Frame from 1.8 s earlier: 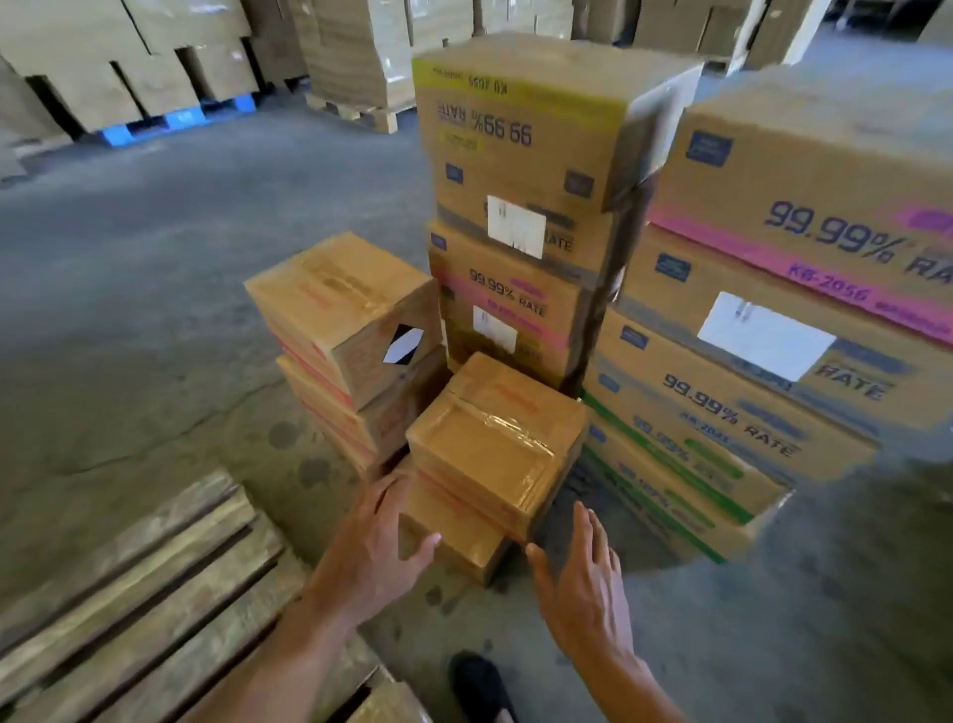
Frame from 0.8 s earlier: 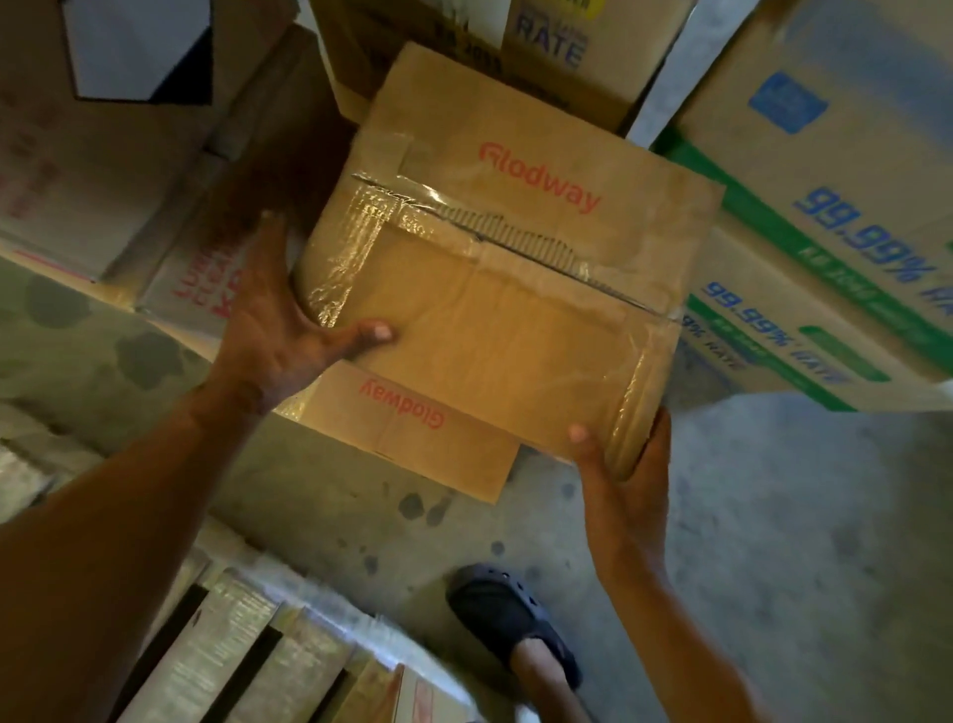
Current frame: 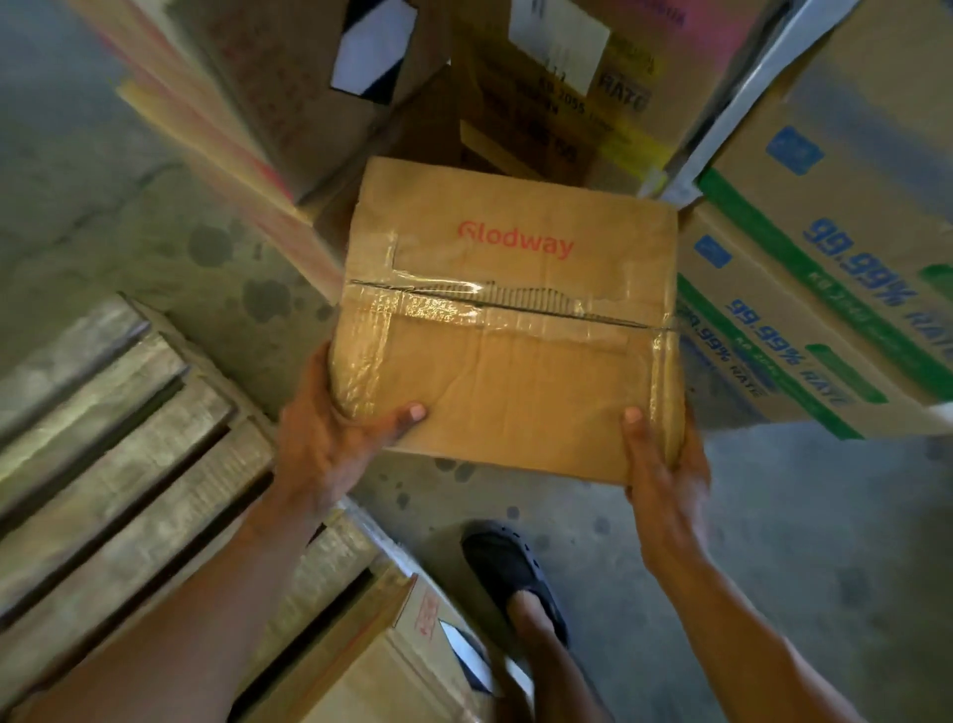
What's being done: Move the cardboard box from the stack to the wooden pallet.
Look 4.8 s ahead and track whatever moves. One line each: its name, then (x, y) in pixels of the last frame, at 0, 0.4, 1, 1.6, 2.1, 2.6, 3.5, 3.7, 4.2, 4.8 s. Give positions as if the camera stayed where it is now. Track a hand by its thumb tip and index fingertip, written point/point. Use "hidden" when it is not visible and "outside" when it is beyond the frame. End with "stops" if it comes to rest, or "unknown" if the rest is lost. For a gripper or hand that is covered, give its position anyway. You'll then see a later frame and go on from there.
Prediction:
Glodway cardboard box with clear tape: (509, 316) (284, 507) outside outside outside (90, 694) (129, 677) (78, 693) stops
left hand: (428, 412)/(353, 338) outside unknown
right hand: (633, 405)/(657, 385) outside/(499, 585) outside outside outside outside outside outside outside (790, 578)/(817, 471)

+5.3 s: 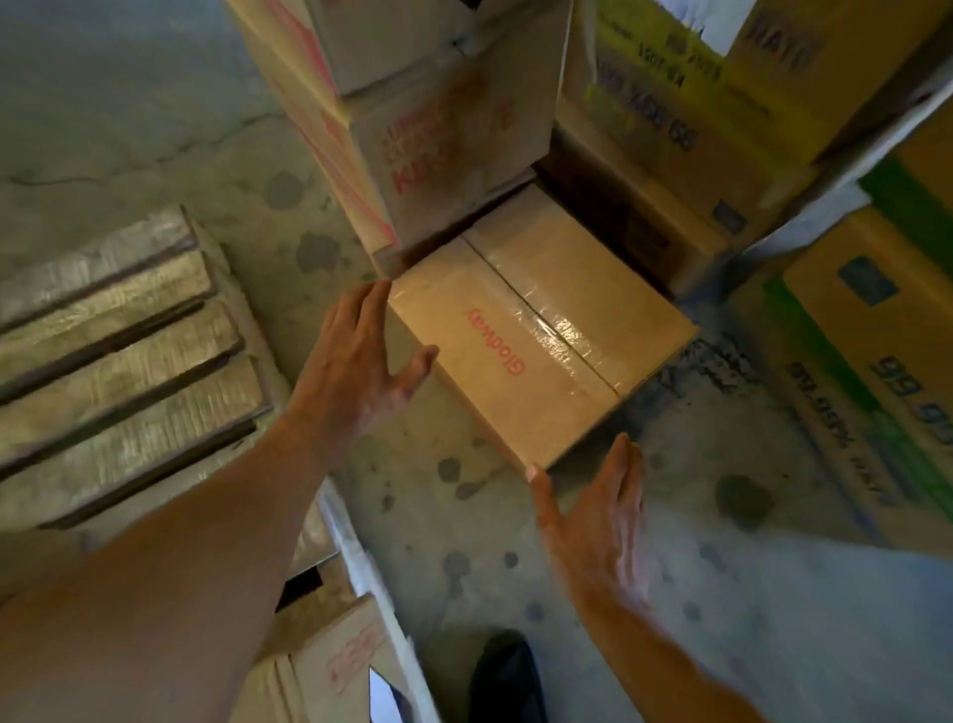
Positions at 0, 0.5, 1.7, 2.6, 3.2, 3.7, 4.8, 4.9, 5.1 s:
Glodway cardboard box with clear tape: (539, 321) (567, 336) (526, 323) (9, 316) (190, 417) (246, 458) (263, 476) (258, 475) (253, 475)
left hand: (434, 344)/(377, 282) (450, 313)/(400, 267) (399, 481)/(346, 460) outside outside outside outside outside outside
right hand: (530, 465)/(629, 429) (508, 433)/(590, 430) (658, 509)/(726, 457) outside outside/(132, 536) (122, 649)/(234, 544) (170, 674)/(254, 576) (190, 664)/(254, 576) (211, 651)/(258, 579)

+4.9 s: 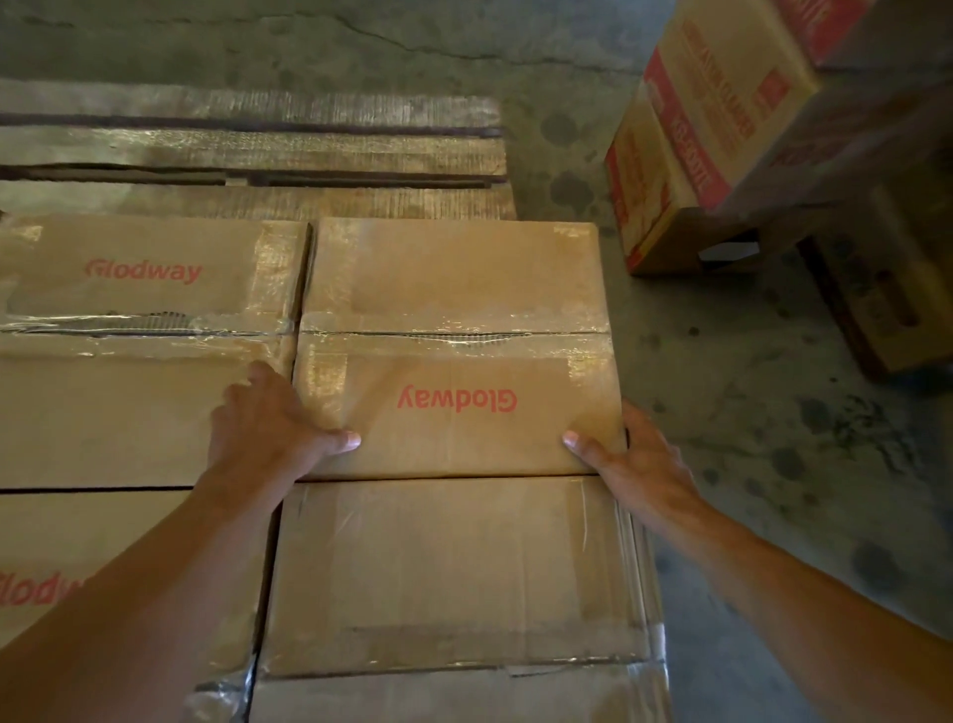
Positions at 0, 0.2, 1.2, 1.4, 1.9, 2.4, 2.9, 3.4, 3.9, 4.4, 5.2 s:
Glodway cardboard box with clear tape: (456, 346) (455, 346) (479, 343) stops
Glodway cardboard box with brown tape: (864, 30) (864, 30) (864, 30) (864, 30) (864, 30) (864, 30) (864, 30) (864, 30) (864, 30) (864, 30) outside
left hand: (362, 437)/(268, 394) (359, 437)/(310, 378) unknown

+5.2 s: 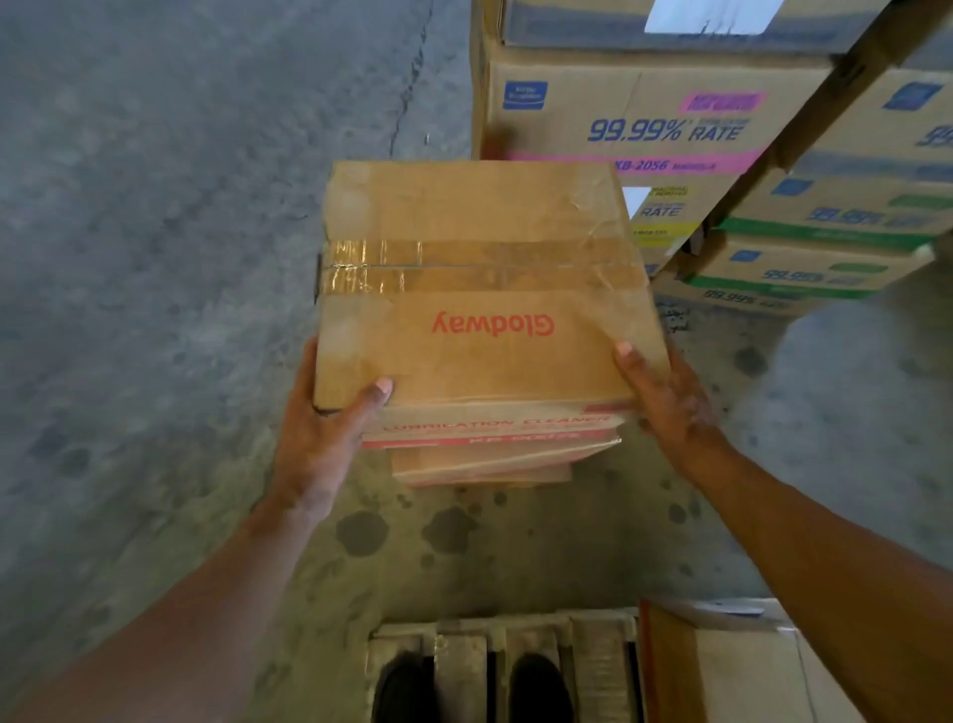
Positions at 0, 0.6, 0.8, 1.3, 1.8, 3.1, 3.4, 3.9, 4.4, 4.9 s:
Glodway cardboard box with brown tape: (484, 291) (487, 466) (448, 642) outside outside outside outside stops
left hand: (388, 390)/(359, 338) (276, 553)/(285, 449) (201, 722)/(253, 552) outside outside outside outside outside (189, 707)/(196, 612) (162, 574)/(174, 491)
right hand: (618, 342)/(631, 318) (573, 678)/(679, 628) outside outside outside outside outside outside outside (273, 593)/(326, 575)

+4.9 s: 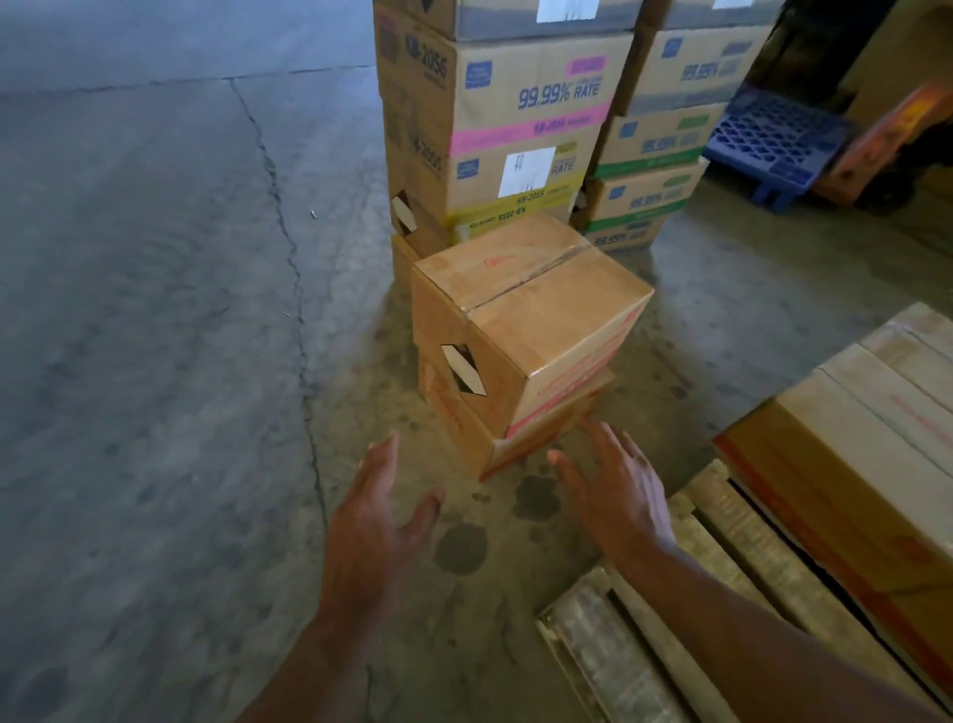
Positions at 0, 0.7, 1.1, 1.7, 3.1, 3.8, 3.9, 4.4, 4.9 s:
Glodway cardboard box with torn logo: (529, 321) (529, 321) (518, 308) (527, 342) outside outside outside (875, 713) (871, 712)
left hand: (444, 487)/(390, 431) (536, 334)/(448, 320) (561, 337)/(488, 321) (489, 362)/(462, 329) outside/(941, 686) outside outside outside outside/(949, 695)
right hand: (552, 446)/(575, 419) (595, 295)/(620, 285) (603, 283)/(638, 270) (631, 347)/(643, 342) outside outside outside outside outside

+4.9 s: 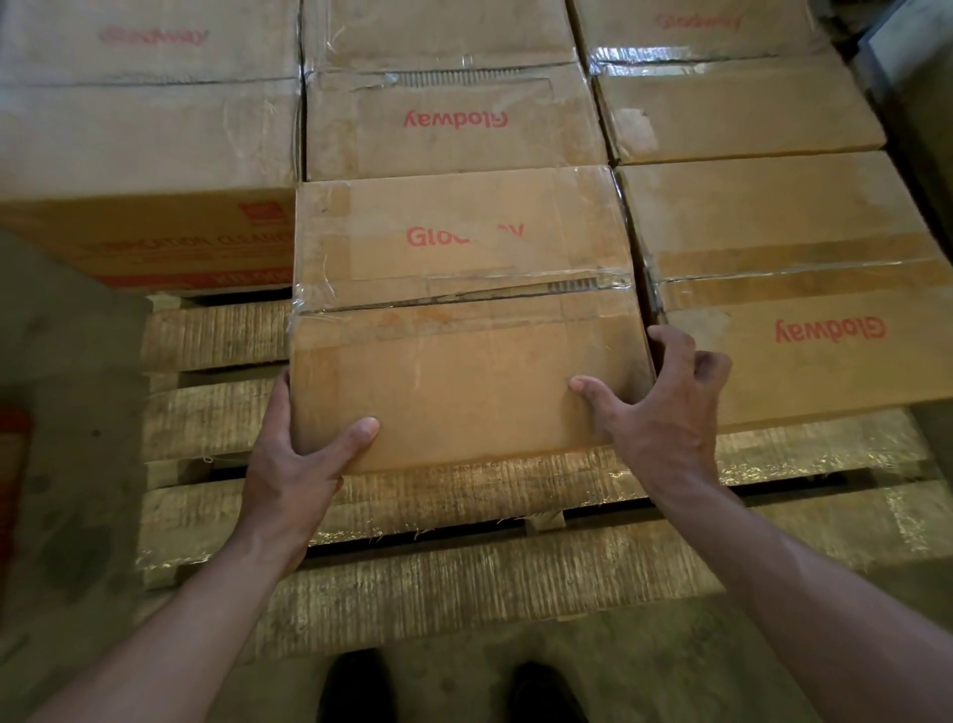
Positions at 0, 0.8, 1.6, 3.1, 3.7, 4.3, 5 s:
Glodway cardboard box with torn logo: (469, 316) (190, 352) stops
creased Glodway cardboard box: outside outside outside outside (30, 398) (111, 356) (133, 355)
left hand: (371, 418)/(315, 360) outside outside outside outside outside outside
right hand: (576, 383)/(655, 329) (189, 480)/(252, 401) outside outside (120, 499)/(213, 438) (196, 426)/(321, 463) (210, 420)/(330, 455)

